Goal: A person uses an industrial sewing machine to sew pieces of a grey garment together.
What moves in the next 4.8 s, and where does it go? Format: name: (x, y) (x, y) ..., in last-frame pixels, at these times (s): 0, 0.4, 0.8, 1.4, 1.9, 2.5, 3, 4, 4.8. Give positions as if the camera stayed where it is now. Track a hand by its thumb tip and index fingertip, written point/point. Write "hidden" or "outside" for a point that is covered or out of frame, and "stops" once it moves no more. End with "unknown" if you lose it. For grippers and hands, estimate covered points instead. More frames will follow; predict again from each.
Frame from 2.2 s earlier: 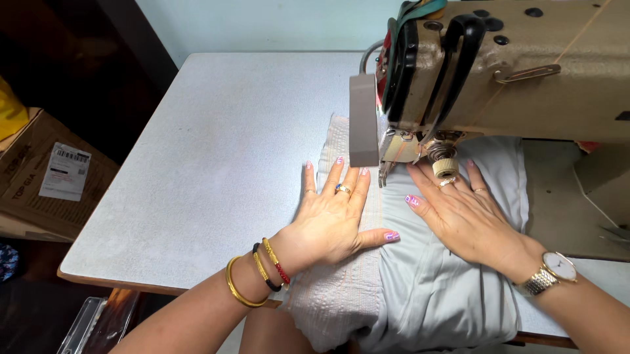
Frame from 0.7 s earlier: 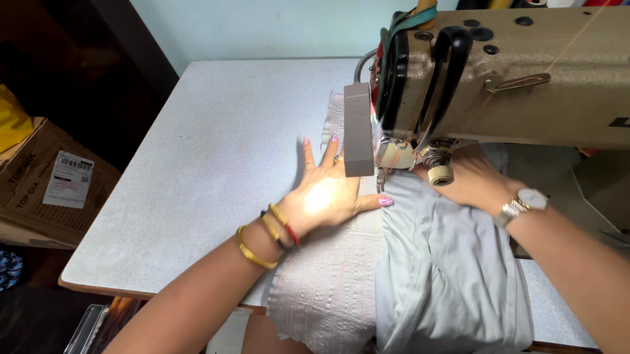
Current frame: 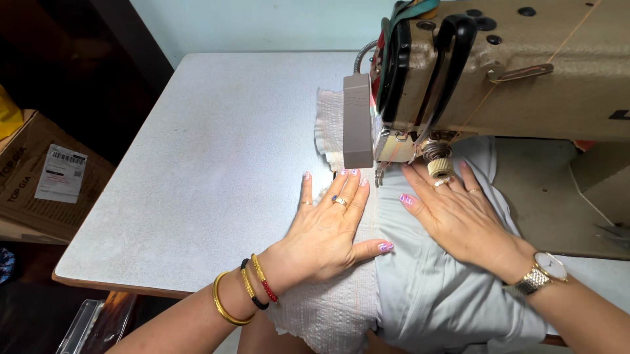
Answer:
grey garment with shirred waistband: (406, 246) (405, 240) (406, 232) (412, 222) (410, 222) (403, 220) (404, 213) (402, 191) (395, 180)
left hand: (391, 247)/(365, 186) (389, 234)/(362, 176) (397, 220)/(370, 156) (397, 193)/(373, 136) (385, 208)/(366, 162) (380, 252)/(364, 181) (382, 237)/(364, 170) (384, 200)/(376, 146) (373, 206)/(371, 163)
right hand: (406, 200)/(402, 170) (405, 183)/(402, 160) (400, 167)/(405, 164) (393, 136)/(404, 135) (409, 165)/(413, 147) (407, 216)/(405, 176) (407, 199)/(404, 165) (398, 160)/(405, 158) (392, 180)/(401, 171)

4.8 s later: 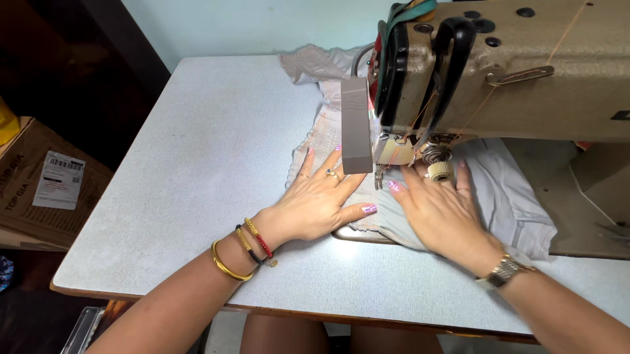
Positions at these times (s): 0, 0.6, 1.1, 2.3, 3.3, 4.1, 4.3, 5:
grey garment with shirred waistband: (394, 182) (392, 174) (391, 169) (290, 152) (336, 268) (350, 269) (351, 265) (359, 249)
left hand: (372, 209)/(370, 166) (367, 199)/(367, 157) (366, 182)/(366, 144) (326, 179)/(280, 162) (379, 253)/(363, 185) (390, 251)/(364, 184) (389, 247)/(363, 179) (382, 222)/(373, 156)
right hand: (391, 182)/(400, 172) (391, 168)/(403, 161) (384, 153)/(395, 141) (388, 189)/(413, 200) (394, 256)/(400, 206) (406, 247)/(402, 197) (406, 243)/(402, 193) (409, 215)/(401, 173)

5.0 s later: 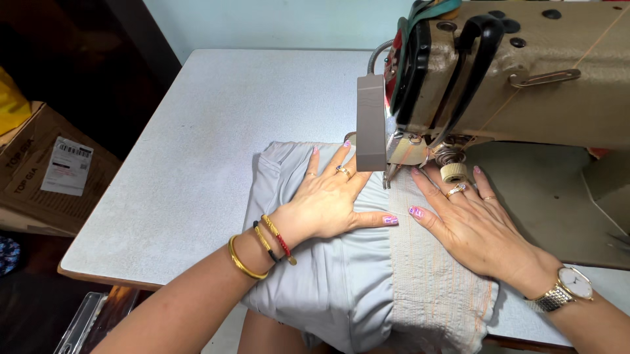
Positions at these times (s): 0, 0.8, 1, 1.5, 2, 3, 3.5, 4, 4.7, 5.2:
grey garment with shirred waistband: (366, 246) (367, 234) (365, 228) (365, 219) (369, 225) (369, 219) (370, 212) stops
left hand: (392, 220)/(384, 154) (385, 213)/(389, 140) (384, 205)/(392, 135) (381, 191)/(392, 121) (395, 241)/(373, 184) (392, 216)/(384, 158) (389, 194)/(390, 150) (384, 188)/(381, 130) (384, 240)/(375, 189) (379, 216)/(381, 171)
right hand: (418, 215)/(412, 171) (418, 189)/(420, 174) (418, 182)/(414, 159) (416, 163)/(415, 139) (401, 224)/(411, 181) (413, 190)/(418, 171) (403, 160)/(415, 160) (408, 154)/(420, 155) (406, 209)/(410, 179) (407, 193)/(410, 167)

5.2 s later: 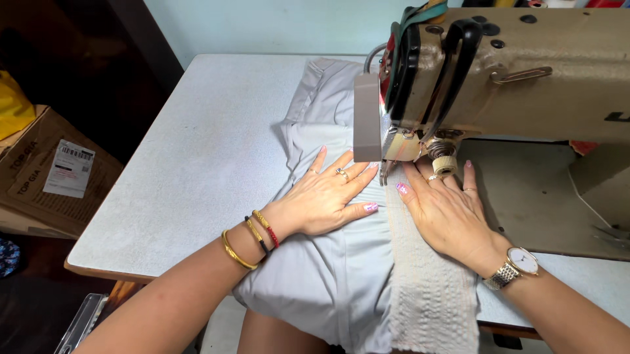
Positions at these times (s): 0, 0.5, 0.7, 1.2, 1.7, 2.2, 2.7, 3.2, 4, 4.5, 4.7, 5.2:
grey garment with shirred waistband: (364, 208) (355, 201) (352, 195) (350, 184) (341, 184) (341, 177) (344, 163) (344, 152) (343, 141) (344, 134) (346, 127) (345, 117)
left hand: (376, 208)/(378, 167) (376, 185)/(386, 153) (374, 173)/(385, 151) (372, 160)/(381, 128) (368, 206)/(371, 175) (368, 194)/(374, 165) (368, 175)/(376, 152) (368, 161)/(377, 141) (371, 178)/(376, 156) (371, 167)/(377, 146) (371, 158)/(378, 137) (370, 140)/(373, 117)
right hand: (403, 187)/(405, 164) (397, 163)/(401, 148) (395, 160)/(398, 140) (388, 151)/(399, 139) (395, 202)/(402, 174) (398, 197)/(399, 165) (399, 178)/(399, 161) (391, 155)/(393, 146) (394, 165)/(403, 160) (391, 164)/(398, 156) (386, 151)/(392, 140) (388, 137)/(393, 129)

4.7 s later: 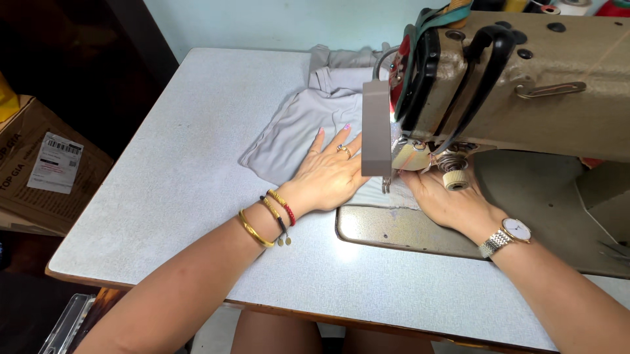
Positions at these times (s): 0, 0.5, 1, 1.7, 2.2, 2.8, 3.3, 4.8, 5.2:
grey garment with shirred waistband: (348, 134) (348, 123) (346, 121) (270, 243) (396, 272) (403, 274) (407, 269) (417, 262) (414, 256)
left hand: (375, 168)/(381, 145) (373, 148)/(376, 123) (374, 127)/(364, 107) (328, 233)/(306, 254) (370, 255)/(356, 229) (382, 251)/(371, 194) (389, 243)/(372, 189) (394, 220)/(381, 162) (396, 254)/(379, 198)
right hand: (391, 162)/(396, 148) (394, 147)/(398, 137) (412, 155)/(414, 152) (375, 238)/(404, 167) (417, 220)/(432, 177) (397, 248)/(402, 200) (405, 237)/(404, 191) (422, 195)/(421, 178) (406, 238)/(411, 197)

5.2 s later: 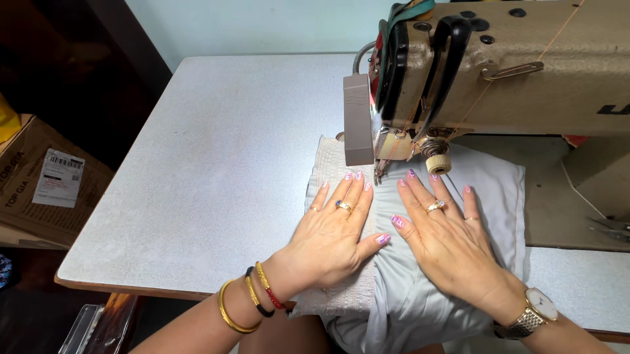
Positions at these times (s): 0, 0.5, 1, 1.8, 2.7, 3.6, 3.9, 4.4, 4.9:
left hand: (387, 239)/(370, 188) (385, 231)/(365, 176) (387, 210)/(366, 156) (382, 198)/(362, 160) (386, 230)/(367, 178) (385, 208)/(370, 165) (388, 193)/(371, 147) (387, 186)/(370, 145) (384, 229)/(370, 180)
right hand: (398, 224)/(401, 185) (403, 210)/(401, 174) (404, 189)/(402, 166) (402, 173)/(411, 166) (406, 218)/(401, 180) (407, 190)/(400, 163) (399, 168)/(397, 162) (393, 154)/(410, 161) (410, 217)/(403, 181)

